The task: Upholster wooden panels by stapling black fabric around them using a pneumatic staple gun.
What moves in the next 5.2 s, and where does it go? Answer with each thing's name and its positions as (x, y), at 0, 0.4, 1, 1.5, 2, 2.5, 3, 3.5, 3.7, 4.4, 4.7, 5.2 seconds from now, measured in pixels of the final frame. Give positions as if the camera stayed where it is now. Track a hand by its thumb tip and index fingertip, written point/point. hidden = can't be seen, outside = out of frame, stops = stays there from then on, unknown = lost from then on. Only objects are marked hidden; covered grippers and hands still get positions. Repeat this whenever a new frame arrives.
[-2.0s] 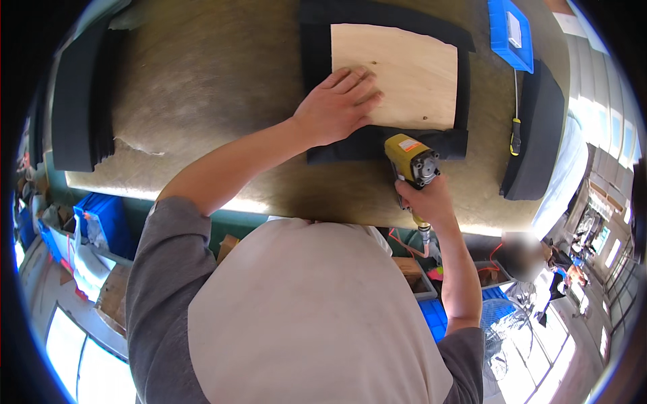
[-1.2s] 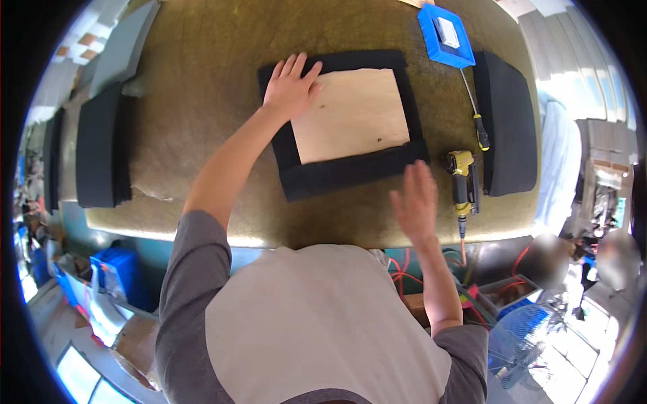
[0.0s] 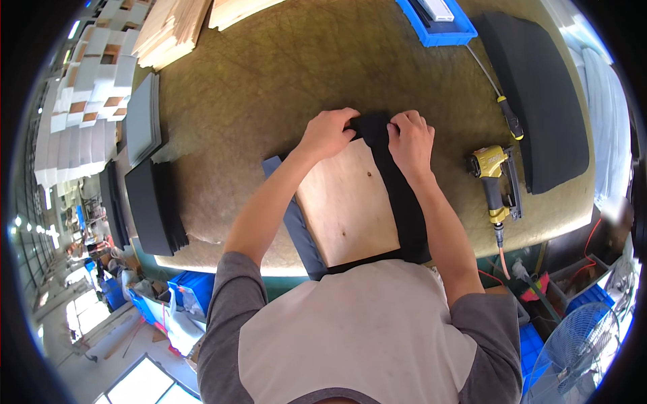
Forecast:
wooden panel wrapped in black fabric: (349, 200) (351, 204) (349, 216) (351, 218) (352, 214) (349, 212) (342, 220) (346, 217) (345, 215) (337, 223) stops
yellow pneumatic staple gun: (495, 184) (495, 184) (495, 180) (458, 175) (434, 173) (444, 139) (444, 139) (444, 139) (441, 134) (343, 180) (332, 182) (350, 178)
left hand: (352, 132)/(355, 119) (374, 130)/(379, 127) (394, 176)/(389, 152) (402, 174)/(399, 155) (399, 176)/(399, 166) (293, 178)/(286, 173) (313, 194)/(305, 187) (307, 203)/(304, 191) (307, 202)/(305, 192) (313, 201)/(309, 196) stops
right hand: (393, 125)/(394, 124) (396, 143)/(391, 137) (485, 194)/(500, 166) (452, 183)/(454, 182) (427, 185)/(428, 181) (338, 168)/(327, 152) (303, 180)/(297, 177) (334, 197)/(324, 189) (439, 144)/(441, 115) (346, 195)/(341, 184) (335, 190)/(336, 188) (352, 192)/(350, 184)

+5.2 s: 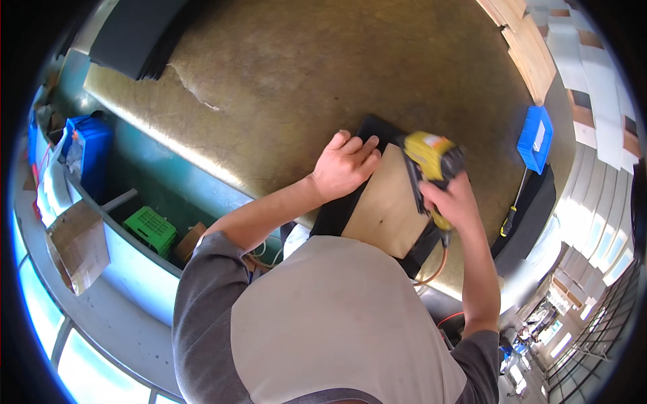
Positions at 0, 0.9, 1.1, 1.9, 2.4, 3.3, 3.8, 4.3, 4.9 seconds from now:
wooden panel wrapped in black fabric: (386, 199) (391, 204) (389, 206) (390, 205) (393, 202) (379, 181) (376, 183) (370, 191) (366, 194)
yellow pneumatic staple gun: (433, 177) (454, 217) (453, 215) (435, 178) (498, 196) (498, 196) (498, 196) (498, 196) (498, 205)
left hand: (368, 162)/(374, 152) (400, 190)/(409, 172) (399, 192)/(408, 173) (396, 193)/(406, 177) (375, 223)/(379, 199) (398, 160)/(410, 149) (424, 138)/(429, 129) (418, 170)/(429, 163) (417, 194)/(429, 178)
right hand: (424, 187)/(422, 178) (444, 224)/(443, 224) (448, 214)/(447, 215) (432, 186)/(430, 186) (468, 185)/(486, 170) (447, 157)/(451, 153) (445, 155)/(449, 153) (426, 179)/(432, 169) (486, 202)/(495, 196)

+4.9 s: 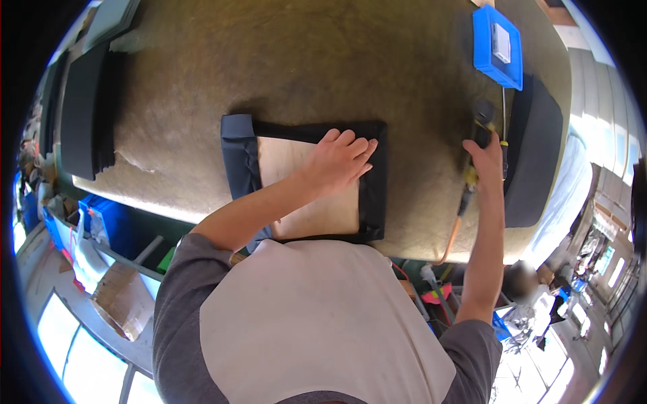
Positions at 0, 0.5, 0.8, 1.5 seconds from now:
yellow pneumatic staple gun: (479, 143) (414, 169) (409, 171) (404, 137)
left hand: (366, 166)/(372, 143) (369, 169)/(375, 152) (358, 170)/(363, 156) (255, 157)/(251, 144)
right hand: (465, 145)/(476, 133) (409, 181)/(407, 175) (408, 183)/(411, 175) (261, 122)/(253, 115)

